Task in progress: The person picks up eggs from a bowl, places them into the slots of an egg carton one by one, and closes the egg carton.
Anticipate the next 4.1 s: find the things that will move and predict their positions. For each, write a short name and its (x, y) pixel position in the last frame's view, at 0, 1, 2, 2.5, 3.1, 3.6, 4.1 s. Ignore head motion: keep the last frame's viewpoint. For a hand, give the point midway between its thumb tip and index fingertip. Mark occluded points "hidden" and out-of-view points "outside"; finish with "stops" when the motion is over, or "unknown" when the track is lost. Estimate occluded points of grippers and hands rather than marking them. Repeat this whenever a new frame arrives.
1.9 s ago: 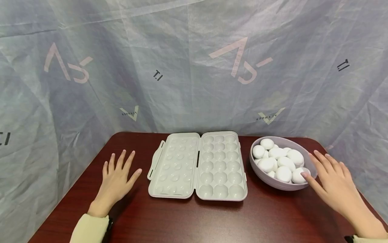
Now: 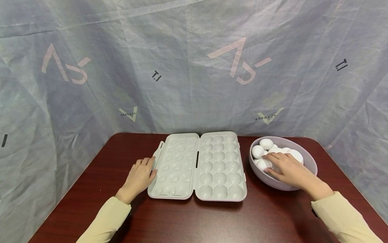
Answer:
white egg: (264, 165) (265, 165) (266, 161) (263, 157) (252, 150) (234, 148) (221, 146)
right hand: (265, 165) (265, 166) (267, 161) (263, 157) (251, 149) (233, 149) (220, 146)

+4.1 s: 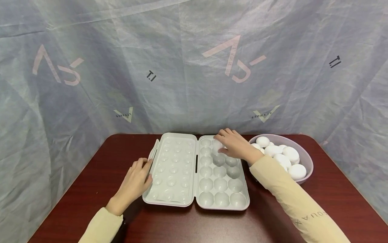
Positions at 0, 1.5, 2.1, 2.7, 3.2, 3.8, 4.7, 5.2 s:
white egg: (218, 145) (206, 141) stops
right hand: (217, 146) (205, 141) (204, 142) (204, 142) (205, 141) (206, 139) (238, 138) (254, 143)

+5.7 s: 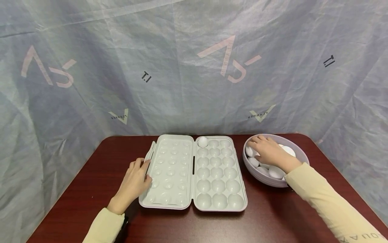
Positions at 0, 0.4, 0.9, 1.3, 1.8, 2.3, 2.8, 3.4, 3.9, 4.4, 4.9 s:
white egg: (251, 151) (251, 151) (251, 151) (251, 149) (248, 143) (237, 140) (222, 137) (214, 141) stops
right hand: (253, 152) (252, 152) (251, 151) (251, 150) (248, 144) (236, 139) (220, 138) (213, 139) (213, 139) (213, 140) (212, 142)

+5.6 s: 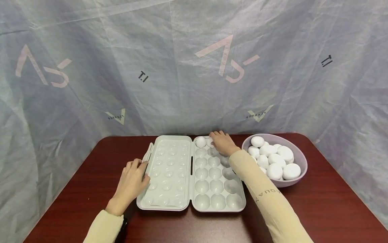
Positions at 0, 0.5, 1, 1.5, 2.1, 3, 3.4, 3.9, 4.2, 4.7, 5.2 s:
white egg: (257, 141) (257, 141) (257, 141) (257, 141) (257, 141) (256, 141) (256, 142) (256, 141) (256, 141) (254, 136) (242, 133)
right hand: (211, 141) (211, 141) (213, 137) (220, 133) (246, 132) (255, 141) (255, 142) (254, 141) (255, 141) (254, 136) (242, 132)

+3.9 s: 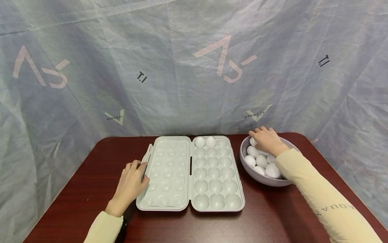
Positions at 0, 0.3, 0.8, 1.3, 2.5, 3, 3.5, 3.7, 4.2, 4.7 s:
white egg: (255, 141) (255, 140) (253, 136) (241, 133) (222, 132) (220, 135) (219, 139) (220, 141) stops
right hand: (253, 140) (254, 140) (253, 136) (241, 132) (222, 131) (219, 131) (218, 136) (219, 137) stops

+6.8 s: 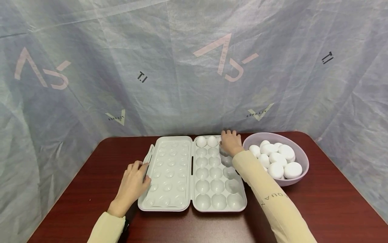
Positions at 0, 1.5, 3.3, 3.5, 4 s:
right hand: (222, 138) (256, 139) (265, 147) (267, 146) (265, 142)

